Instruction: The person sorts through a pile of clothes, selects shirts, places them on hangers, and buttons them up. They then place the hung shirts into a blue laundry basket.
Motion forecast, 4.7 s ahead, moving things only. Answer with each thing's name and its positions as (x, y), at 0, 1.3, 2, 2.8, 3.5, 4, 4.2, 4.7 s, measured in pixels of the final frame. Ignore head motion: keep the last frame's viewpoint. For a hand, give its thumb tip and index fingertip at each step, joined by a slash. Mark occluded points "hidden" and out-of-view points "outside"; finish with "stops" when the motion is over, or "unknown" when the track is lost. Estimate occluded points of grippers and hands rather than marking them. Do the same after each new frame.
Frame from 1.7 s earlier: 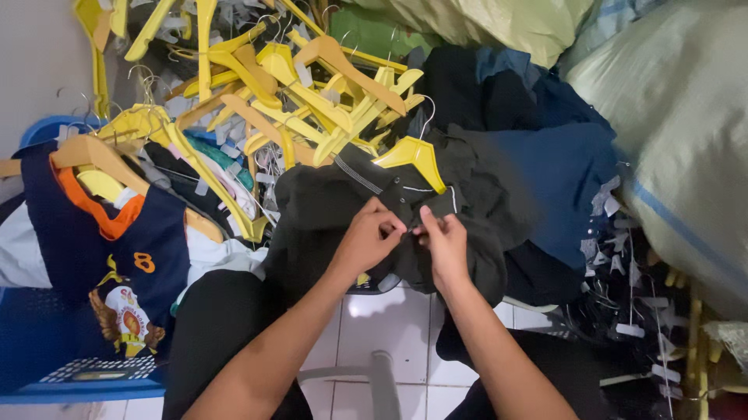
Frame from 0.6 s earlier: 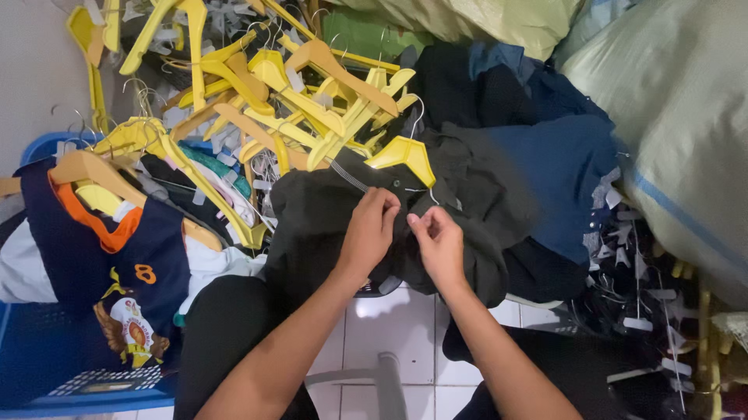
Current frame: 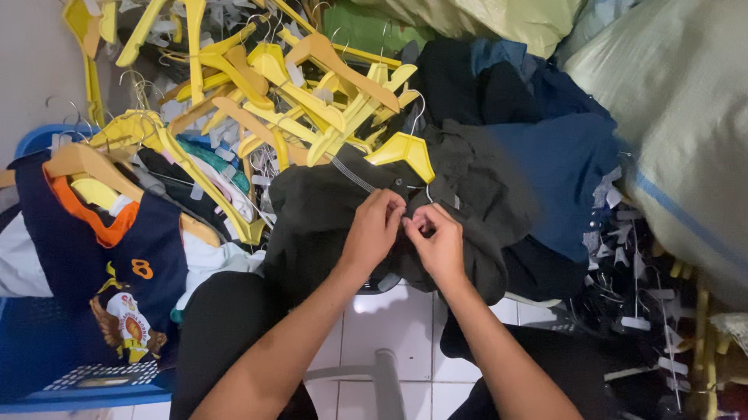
left hand: (401, 209)/(399, 206) (399, 205)/(392, 199) (393, 205)/(389, 203) (398, 204)/(393, 185) (398, 197)/(394, 191) (401, 205)/(399, 199) stops
right hand: (406, 221)/(415, 222) (405, 215)/(409, 215) (404, 216)/(406, 214) (430, 207)/(423, 217) (414, 208)/(423, 210) (404, 212)/(413, 210) stops

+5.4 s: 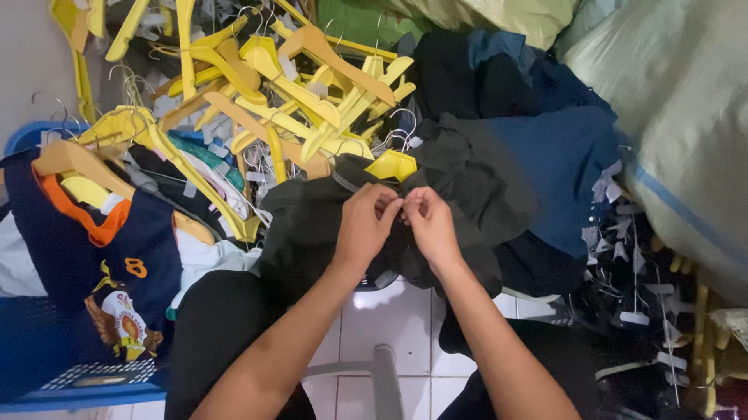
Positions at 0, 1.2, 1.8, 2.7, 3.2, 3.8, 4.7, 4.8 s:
dark grey polo shirt on yellow hanger: (393, 229) (396, 228) (395, 227) (394, 235) (399, 232) (390, 213) (398, 157) (396, 149)
left hand: (400, 201)/(394, 198) (402, 200)/(395, 201) (396, 205)/(391, 199) (354, 217)/(345, 170) (348, 236)/(345, 174) (204, 213)/(97, 147) (408, 172)/(392, 134) (393, 153)/(374, 114)
right hand: (407, 202)/(406, 203) (405, 201)/(408, 203) (403, 209)/(406, 207) (456, 218)/(458, 204) (494, 239)/(485, 204) (509, 208)/(505, 174) (531, 189)/(529, 167) (517, 190)/(516, 161)

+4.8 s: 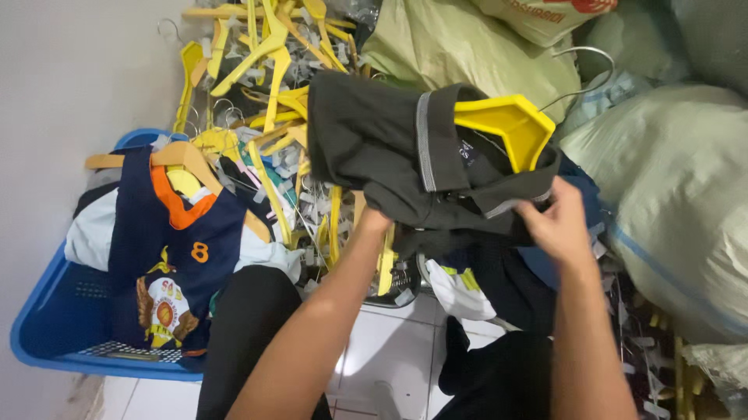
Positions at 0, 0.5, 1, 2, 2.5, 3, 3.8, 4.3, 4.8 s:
dark grey polo shirt on yellow hanger: (427, 181) (307, 140) (171, 238) (206, 246) (207, 252) (170, 268) stops
blue shirt with grey trim: (540, 254) (540, 254) (540, 254) (540, 254) (540, 254) (540, 254) (540, 254) (610, 138) (517, 193)
left hand: (430, 175)/(419, 149) (269, 145)/(254, 118) (129, 284)/(119, 264) (181, 292)/(155, 267) (205, 292)/(195, 275) (269, 216)/(270, 203) (511, 238)/(520, 223) (510, 204)/(511, 183) (431, 260)/(428, 245)
right hand: (518, 200)/(518, 180) (401, 148)/(395, 129) (219, 207)/(203, 193) (222, 201)/(214, 182) (218, 211)/(196, 176) (367, 224)/(366, 204) (518, 249)/(536, 233) (536, 231)/(537, 230) (505, 247)/(521, 243)

